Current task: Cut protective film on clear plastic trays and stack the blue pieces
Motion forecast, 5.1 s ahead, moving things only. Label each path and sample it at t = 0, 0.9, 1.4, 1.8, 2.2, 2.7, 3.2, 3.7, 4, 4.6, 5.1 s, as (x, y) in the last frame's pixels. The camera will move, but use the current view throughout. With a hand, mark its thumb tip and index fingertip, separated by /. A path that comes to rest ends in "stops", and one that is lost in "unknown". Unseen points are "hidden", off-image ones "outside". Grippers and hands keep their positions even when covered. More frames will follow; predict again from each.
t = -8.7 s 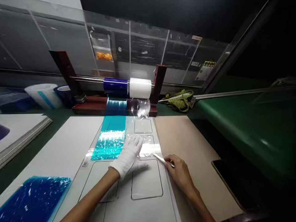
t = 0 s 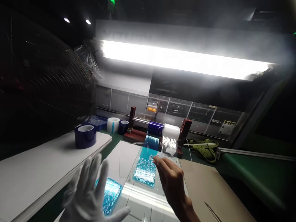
slim metal utility knife: (214, 212) (214, 212) (214, 212) (214, 212) (214, 212) (214, 212) (214, 212) outside outside outside outside
clear plastic tray: (131, 160) (156, 199) outside (162, 210) outside (166, 201) (166, 213) outside outside outside outside
clear plastic tray: (173, 170) (183, 209) outside (186, 216) outside (205, 186) (198, 185) (195, 184) stops
clear plastic sprue: hidden (166, 204) (162, 209) (168, 202) outside (189, 174) (182, 170) (182, 173) stops
right hand: (156, 161)/(152, 161) outside/(189, 179) outside/(184, 189) outside/(187, 178) outside/(204, 198) (200, 198)/(208, 170) (204, 193)/(205, 184) outside outside unknown

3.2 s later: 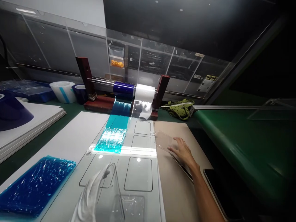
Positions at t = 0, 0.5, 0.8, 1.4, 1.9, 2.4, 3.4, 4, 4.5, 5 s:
slim metal utility knife: (182, 167) (171, 199) outside outside outside (189, 192) stops
clear plastic tray: (107, 194) outside outside outside outside outside (136, 178) (138, 175) (136, 176) (136, 176)
clear plastic tray: (166, 142) (164, 141) (164, 141) (164, 141) (164, 141) (164, 141) (164, 141) (164, 141) (160, 141) (164, 140)
clear plastic sprue: (153, 133) (152, 135) (152, 135) (152, 135) (152, 135) (152, 135) (152, 135) (152, 135) (151, 136) (159, 139)
left hand: (120, 217)/(105, 171) outside/(114, 205) outside outside outside/(153, 209) outside/(137, 215) (29, 213)/(92, 183) (9, 219)/(78, 183) unknown
right hand: (169, 148)/(172, 140) (172, 203)/(164, 206) unknown

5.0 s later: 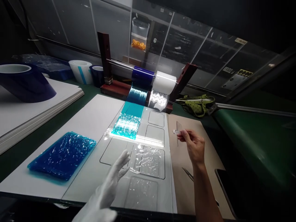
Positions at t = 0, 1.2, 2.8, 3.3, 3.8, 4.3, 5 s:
slim metal utility knife: (191, 176) (191, 176) (191, 176) (191, 176) (198, 178) outside outside
clear plastic tray: (180, 134) (150, 195) hidden hidden hidden outside outside
clear plastic sprue: (176, 132) (164, 191) hidden hidden hidden hidden hidden
left hand: (124, 201)/(124, 152) outside/(159, 183) unknown
right hand: (183, 130)/(179, 132) (171, 207)/(166, 212) unknown

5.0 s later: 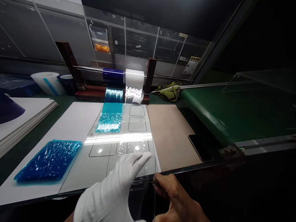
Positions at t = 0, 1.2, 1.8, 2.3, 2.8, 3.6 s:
slim metal utility knife: (156, 183) (181, 150) (181, 150) hidden hidden (172, 143)
clear plastic tray: (143, 186) (135, 155) (135, 143) (135, 124) stops
left hand: (144, 221)/(148, 155) (141, 159)/(124, 131) (137, 142)/(116, 124) (113, 150)/(83, 138) (114, 154)/(89, 140) (109, 167)/(110, 161)
right hand: outside/(154, 198) (161, 154)/(169, 138) (135, 157)/(142, 133) (142, 132)/(138, 110) (141, 130)/(135, 111) (170, 143)/(170, 145)

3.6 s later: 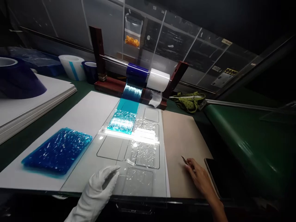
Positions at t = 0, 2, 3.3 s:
slim metal utility knife: (189, 165) (175, 155) (173, 142)
left hand: (116, 177)/(117, 168) (129, 148)/(131, 141) (133, 144)/(131, 142)
right hand: (185, 164)/(184, 166) (160, 148)/(158, 151) (158, 143)/(159, 140)

